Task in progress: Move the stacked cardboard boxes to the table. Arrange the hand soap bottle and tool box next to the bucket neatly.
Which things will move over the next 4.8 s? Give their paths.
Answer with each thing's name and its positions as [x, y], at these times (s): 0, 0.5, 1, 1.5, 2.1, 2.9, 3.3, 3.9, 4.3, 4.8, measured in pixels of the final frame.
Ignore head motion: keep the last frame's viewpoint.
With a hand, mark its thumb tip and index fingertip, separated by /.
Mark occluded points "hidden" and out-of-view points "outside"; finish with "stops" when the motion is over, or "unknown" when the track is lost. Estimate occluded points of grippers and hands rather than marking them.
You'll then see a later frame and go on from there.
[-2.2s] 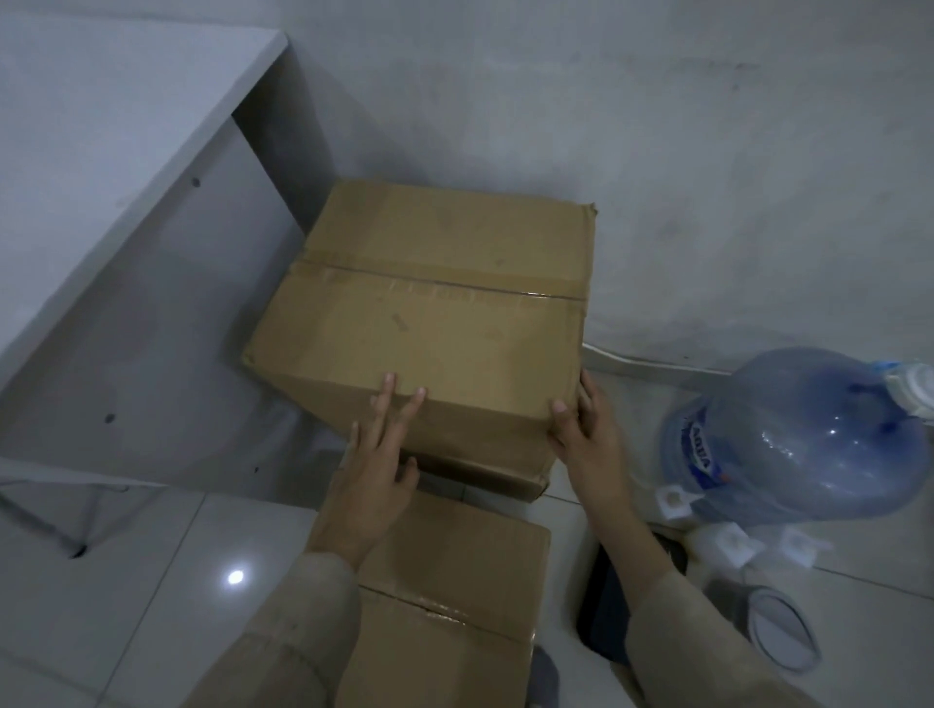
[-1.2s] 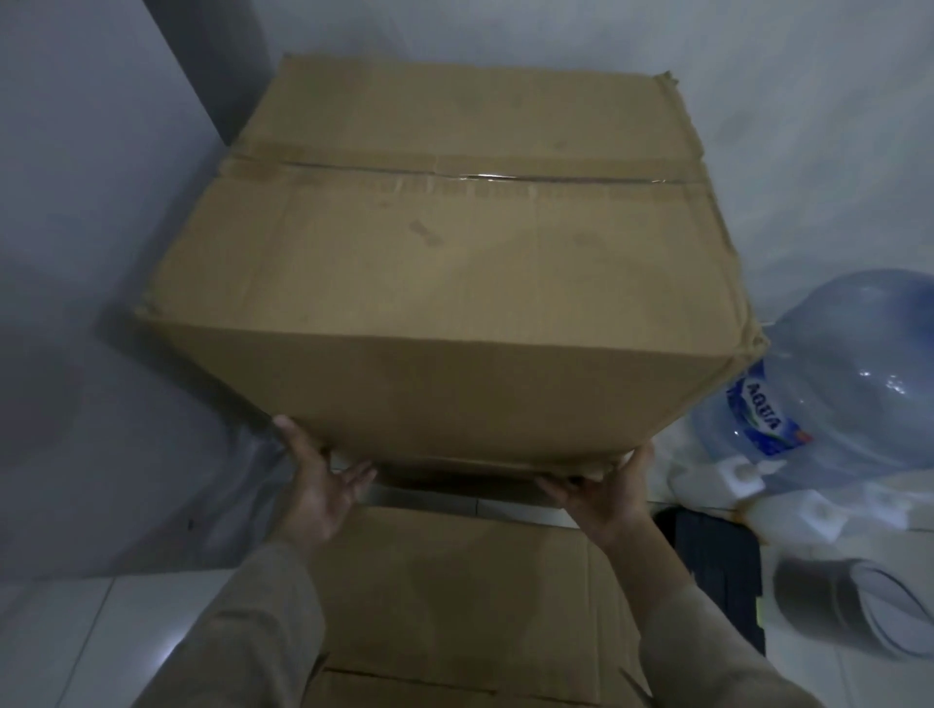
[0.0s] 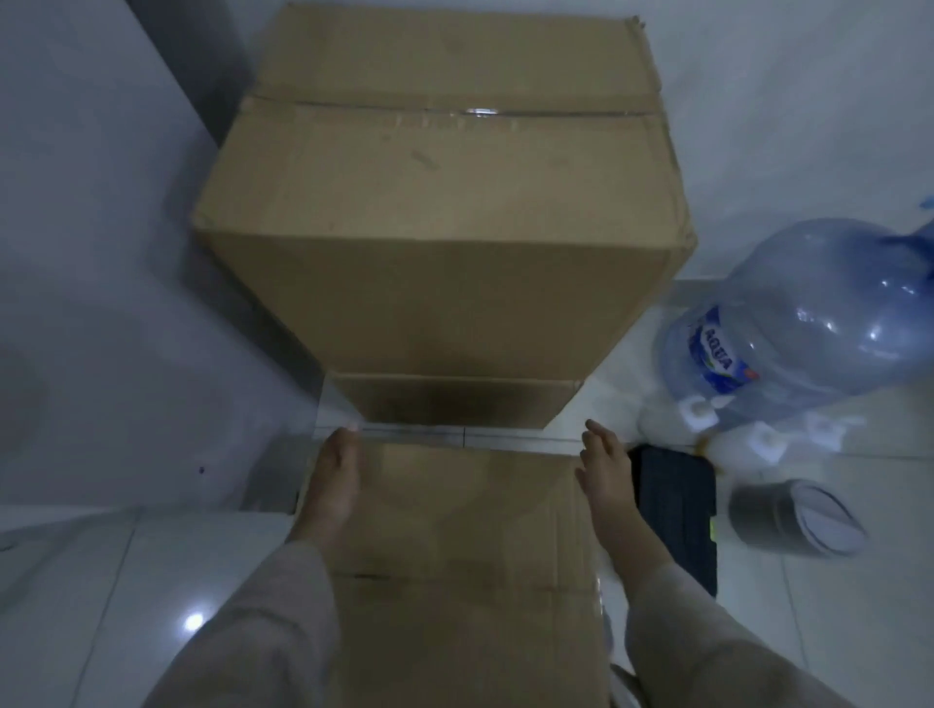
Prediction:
smaller cardboard box: [460, 577] [449, 548] [464, 502] [507, 337] [478, 64] [459, 65] [401, 34] [365, 80] [365, 80] hidden
blue Aqua water jug: [795, 328] [795, 328] [795, 328] [795, 328] [795, 328] [795, 328] [795, 328] [795, 328] [795, 328] [819, 325]
left hand: [353, 427]/[357, 427] [331, 619]/[283, 598] [330, 638]/[245, 596] unknown
right hand: [589, 434]/[588, 421] [560, 655]/[606, 609] [635, 673]/[677, 607] unknown

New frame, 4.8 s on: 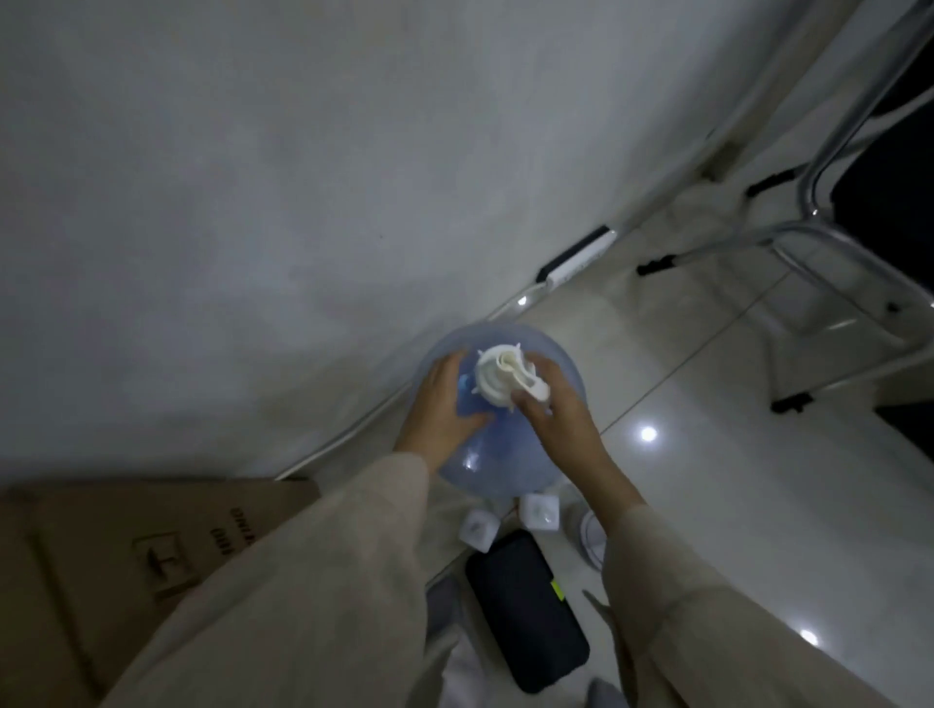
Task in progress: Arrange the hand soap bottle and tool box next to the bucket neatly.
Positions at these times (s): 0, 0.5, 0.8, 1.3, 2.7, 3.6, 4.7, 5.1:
blue Aqua water jug: [501, 416] [470, 422] [414, 453] [338, 514] [384, 558] stops
white pump soap bottle: [479, 528] [479, 528] [479, 528] [479, 528] [479, 528] [414, 652] outside outside
left hand: [495, 411]/[473, 354] [472, 430]/[451, 383] [412, 471]/[374, 437] [335, 516]/[294, 485] [479, 579]/[454, 546] [436, 656]/[392, 662] outside outside
right hand: [517, 395]/[524, 362] [453, 419]/[457, 373] [376, 467]/[368, 433] [298, 512]/[293, 480] [505, 565]/[498, 517] [425, 674]/[414, 642] outside outside

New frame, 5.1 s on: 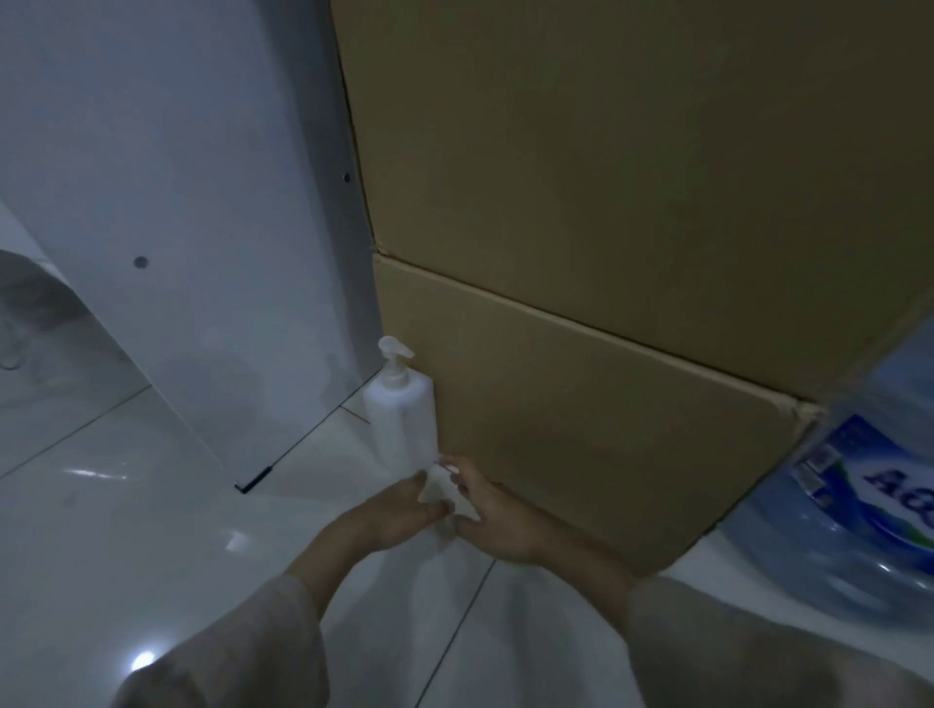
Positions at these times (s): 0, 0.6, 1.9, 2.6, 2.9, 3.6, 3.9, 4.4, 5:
white pump bottle with orange soap residue: hidden hidden outside [648, 520] [544, 503] [511, 485] [457, 441] [434, 446] [434, 446]
white pump soap bottle: hidden hidden outside [895, 681] [635, 600] [577, 525] [511, 475] [489, 466] [489, 471]
left hand: [462, 502]/[458, 474] outside outside [660, 539]/[622, 443] [551, 512]/[542, 439] [514, 518]/[505, 503] [466, 465]/[448, 454] [485, 483]/[467, 479] outside/[827, 685]
right hand: [459, 520]/[448, 463] outside outside [800, 618]/[799, 486] [604, 595]/[599, 507] [569, 548]/[587, 520] [517, 504]/[524, 491] [524, 524]/[509, 517] outside

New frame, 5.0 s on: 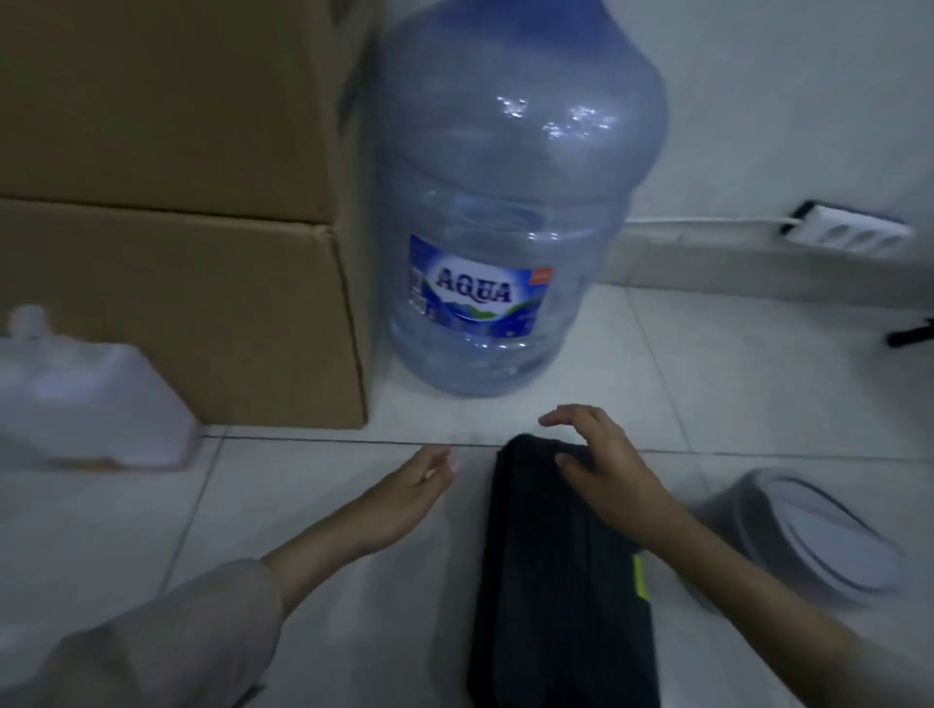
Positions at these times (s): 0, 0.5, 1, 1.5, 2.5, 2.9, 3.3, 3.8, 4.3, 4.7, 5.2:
black tool box with green latch: [562, 577] [571, 588] [497, 551] [397, 554] [257, 482] [223, 475] [207, 472] [481, 456] stops
small gray lidded bin: [795, 540] [795, 540] [795, 540] [795, 540] [795, 540] [795, 540] [795, 540] [795, 540] [795, 540] [776, 527] [509, 411]
left hand: [466, 460]/[459, 439] [567, 501]/[536, 425] [445, 503]/[395, 454] [368, 604]/[325, 501] [229, 542]/[193, 460] [188, 540]/[155, 453] [159, 550]/[132, 448] [477, 362]/[479, 370] [818, 542]/[785, 441] [781, 574]/[751, 447] [513, 467]/[478, 365]
right hand: [563, 465]/[543, 428] [601, 565]/[622, 530] [478, 503]/[493, 462] [389, 515]/[401, 436] [358, 490]/[363, 419] [333, 502]/[342, 416] [323, 492]/[329, 420] [522, 350]/[496, 332] [885, 488]/[886, 456] [808, 495]/[812, 490] [537, 382]/[539, 367]

